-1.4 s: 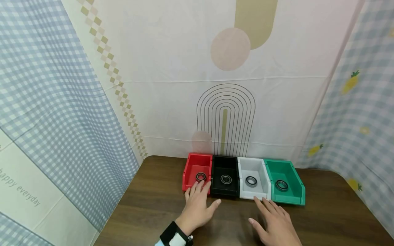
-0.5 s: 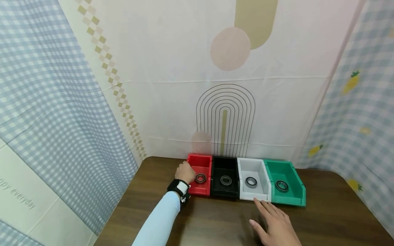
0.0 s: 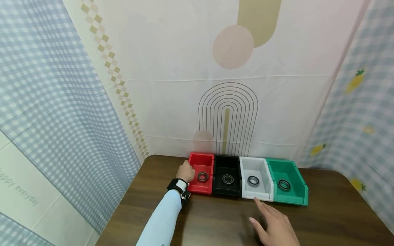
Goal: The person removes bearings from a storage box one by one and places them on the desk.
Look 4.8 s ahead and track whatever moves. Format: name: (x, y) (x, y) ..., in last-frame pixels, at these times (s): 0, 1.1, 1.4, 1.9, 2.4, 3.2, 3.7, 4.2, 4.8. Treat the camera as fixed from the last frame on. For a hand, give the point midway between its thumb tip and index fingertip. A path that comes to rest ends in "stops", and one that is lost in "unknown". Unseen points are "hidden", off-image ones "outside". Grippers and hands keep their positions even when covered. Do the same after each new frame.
metal ball bearing: (203, 177) (203, 177) (203, 177) (203, 177) hidden hidden (200, 177) (200, 176) (201, 189)
right hand: (252, 207) (212, 188) (205, 182) (202, 175) (204, 178) (204, 178) (203, 179) (198, 175) (199, 190)

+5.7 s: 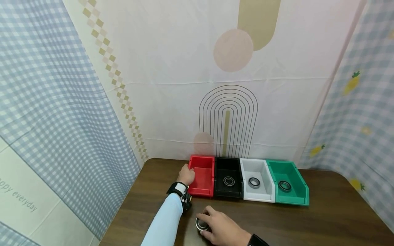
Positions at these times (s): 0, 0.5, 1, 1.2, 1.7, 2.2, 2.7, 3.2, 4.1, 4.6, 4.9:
metal ball bearing: (202, 223) (195, 240) (190, 242) (189, 242) (189, 241) (191, 240) (191, 240) (191, 240) (191, 240) (191, 240) hidden
left hand: (193, 168) (193, 168) (193, 168) (194, 168) (194, 169) (193, 169) (197, 168) (204, 179) (218, 173) (216, 167) (217, 166)
right hand: (199, 225) (193, 244) (187, 243) (186, 244) (186, 244) (196, 225) (231, 187) (251, 184) (251, 187) (251, 189) (252, 191)

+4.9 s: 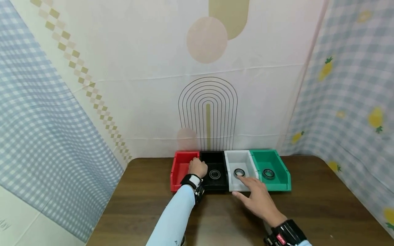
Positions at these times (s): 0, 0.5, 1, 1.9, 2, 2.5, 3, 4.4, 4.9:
right hand: (237, 184) (235, 184) (224, 184) (214, 174) (213, 174) (215, 179) (215, 183) (213, 180) (213, 180)

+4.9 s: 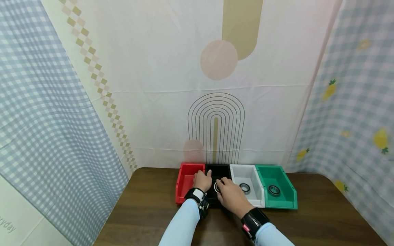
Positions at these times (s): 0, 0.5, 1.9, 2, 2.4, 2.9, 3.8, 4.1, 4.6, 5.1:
metal ball bearing: (219, 187) (221, 204) (218, 236) stops
left hand: (208, 171) (207, 171) (207, 172) (208, 172) (207, 172) (207, 171) (207, 172) (209, 173) (226, 194) (232, 189)
right hand: (219, 187) (221, 203) (216, 238) (216, 238) (218, 238) (218, 237) (236, 210) (257, 196) (260, 197) (259, 202)

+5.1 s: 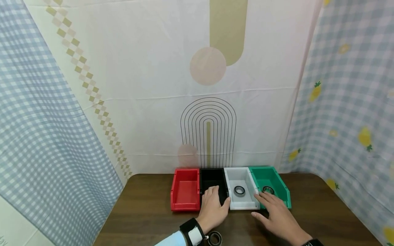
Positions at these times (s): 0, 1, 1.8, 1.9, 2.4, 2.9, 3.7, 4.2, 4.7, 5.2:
left hand: (226, 191) (230, 179) (230, 180) (230, 180) (231, 180) (229, 178) stops
right hand: (254, 203) (253, 204) (249, 205) (249, 206) (247, 198) (238, 192) stops

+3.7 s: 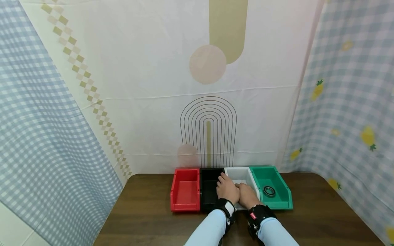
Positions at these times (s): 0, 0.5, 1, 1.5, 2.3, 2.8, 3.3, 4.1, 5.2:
metal ball bearing: hidden hidden hidden hidden (239, 183) (243, 186) (251, 201) (251, 215) hidden
right hand: (235, 190) (235, 190) (236, 191) (236, 193) (237, 187) (242, 192) (248, 203) (246, 216) unknown

